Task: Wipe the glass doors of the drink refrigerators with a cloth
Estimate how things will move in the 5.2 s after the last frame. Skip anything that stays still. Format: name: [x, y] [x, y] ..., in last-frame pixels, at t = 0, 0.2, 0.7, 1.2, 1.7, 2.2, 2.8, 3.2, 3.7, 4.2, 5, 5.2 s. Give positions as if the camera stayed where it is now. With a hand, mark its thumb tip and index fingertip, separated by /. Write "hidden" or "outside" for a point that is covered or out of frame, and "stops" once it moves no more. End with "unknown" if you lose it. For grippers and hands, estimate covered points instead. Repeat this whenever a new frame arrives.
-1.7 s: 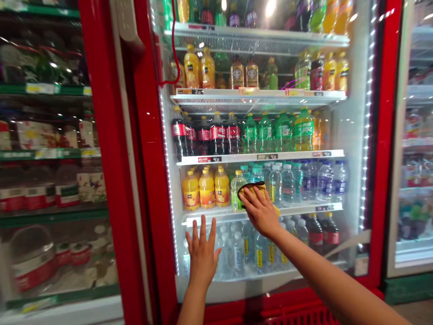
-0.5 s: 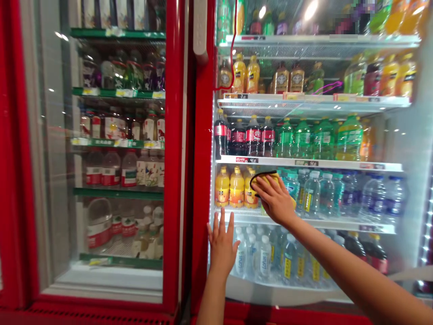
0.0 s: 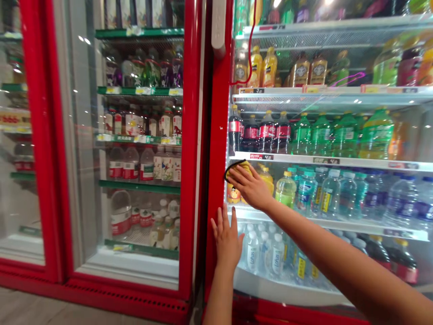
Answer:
yellow cloth with black trim: [241, 174] [229, 179] [227, 200] [229, 208] [238, 214] [258, 216] [284, 225] [326, 224] [348, 238] [352, 234] [422, 242] [408, 237]
left hand: [239, 232]/[234, 208] [236, 230]/[227, 209] [232, 241]/[220, 224] [231, 245]/[221, 229] [228, 243]/[217, 227] [239, 239]/[230, 222] [256, 234]/[251, 216] [276, 232]/[274, 212] [297, 240]/[301, 219] [307, 247]/[313, 225] [319, 252]/[329, 232] [319, 250]/[329, 231]
right hand: [237, 189]/[226, 179] [228, 198]/[216, 189] [222, 217]/[211, 212] [223, 224]/[212, 219] [233, 228]/[222, 219] [252, 229]/[243, 219] [280, 237]/[272, 224] [314, 234]/[324, 220] [338, 247]/[342, 230] [342, 245]/[345, 227] [400, 237]/[417, 226] [379, 238]/[405, 227]

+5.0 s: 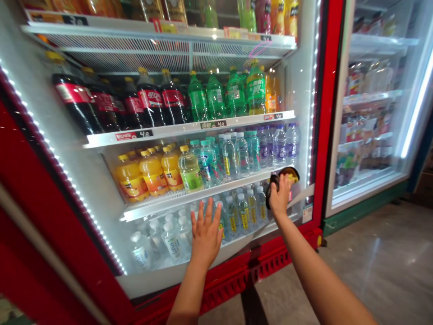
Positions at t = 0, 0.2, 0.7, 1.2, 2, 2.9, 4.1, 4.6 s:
yellow cloth with black trim: [283, 183] [276, 183] [291, 189] [306, 189] [310, 179] [279, 179] [253, 199] [267, 202]
left hand: [219, 227]/[221, 205] [218, 225]/[221, 205] [220, 223]/[223, 203] [224, 223]/[230, 205] [226, 220]/[231, 203] [226, 222]/[228, 204] [214, 231]/[215, 210] [200, 238]/[200, 215]
right hand: [273, 184]/[281, 171] [263, 191]/[274, 176] [281, 189]/[295, 177] [300, 180]/[307, 175] [302, 181]/[306, 170] [269, 191]/[269, 176] [244, 214]/[239, 200] [256, 209]/[259, 195]

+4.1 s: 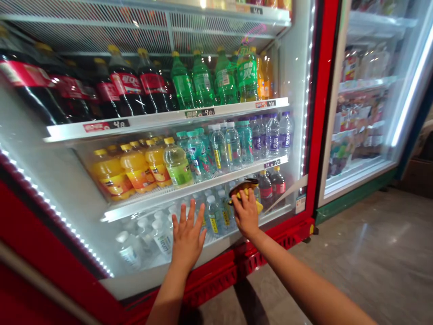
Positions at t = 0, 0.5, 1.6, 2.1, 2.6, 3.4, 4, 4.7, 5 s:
yellow cloth with black trim: [246, 193] [260, 195] [212, 219] [198, 237] [165, 253] [50, 222] [83, 267] [119, 271] [127, 252]
left hand: [204, 228]/[204, 206] [189, 236]/[188, 212] [162, 256]/[151, 227] [155, 263]/[140, 236] [130, 282]/[107, 258] [106, 293]/[62, 283] [113, 312]/[75, 303] [103, 322]/[68, 309] [106, 312]/[74, 298]
right hand: [236, 209]/[230, 195] [248, 204]/[251, 189] [212, 237]/[198, 233] [202, 250]/[184, 253] [166, 266]/[145, 266] [57, 245]/[10, 248] [79, 295]/[43, 303] [114, 294]/[85, 299] [126, 274]/[101, 276]

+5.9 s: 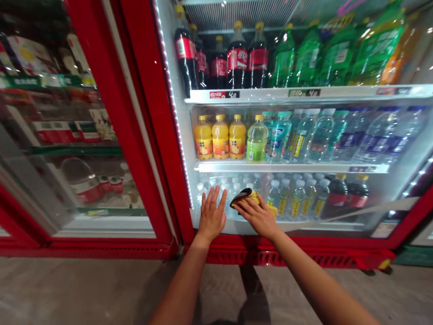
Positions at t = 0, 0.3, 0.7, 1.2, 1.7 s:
yellow cloth with black trim: [249, 201] [267, 211] [300, 198] [322, 203] [341, 202]
left hand: [221, 209]/[227, 192] [230, 209]/[238, 193] [242, 209]/[253, 192] [259, 211]/[275, 196] [271, 215]/[287, 203]
right hand: [247, 213]/[235, 207] [263, 220]/[252, 214] [291, 207]/[283, 197] [312, 211]/[306, 197] [326, 204]/[338, 191]

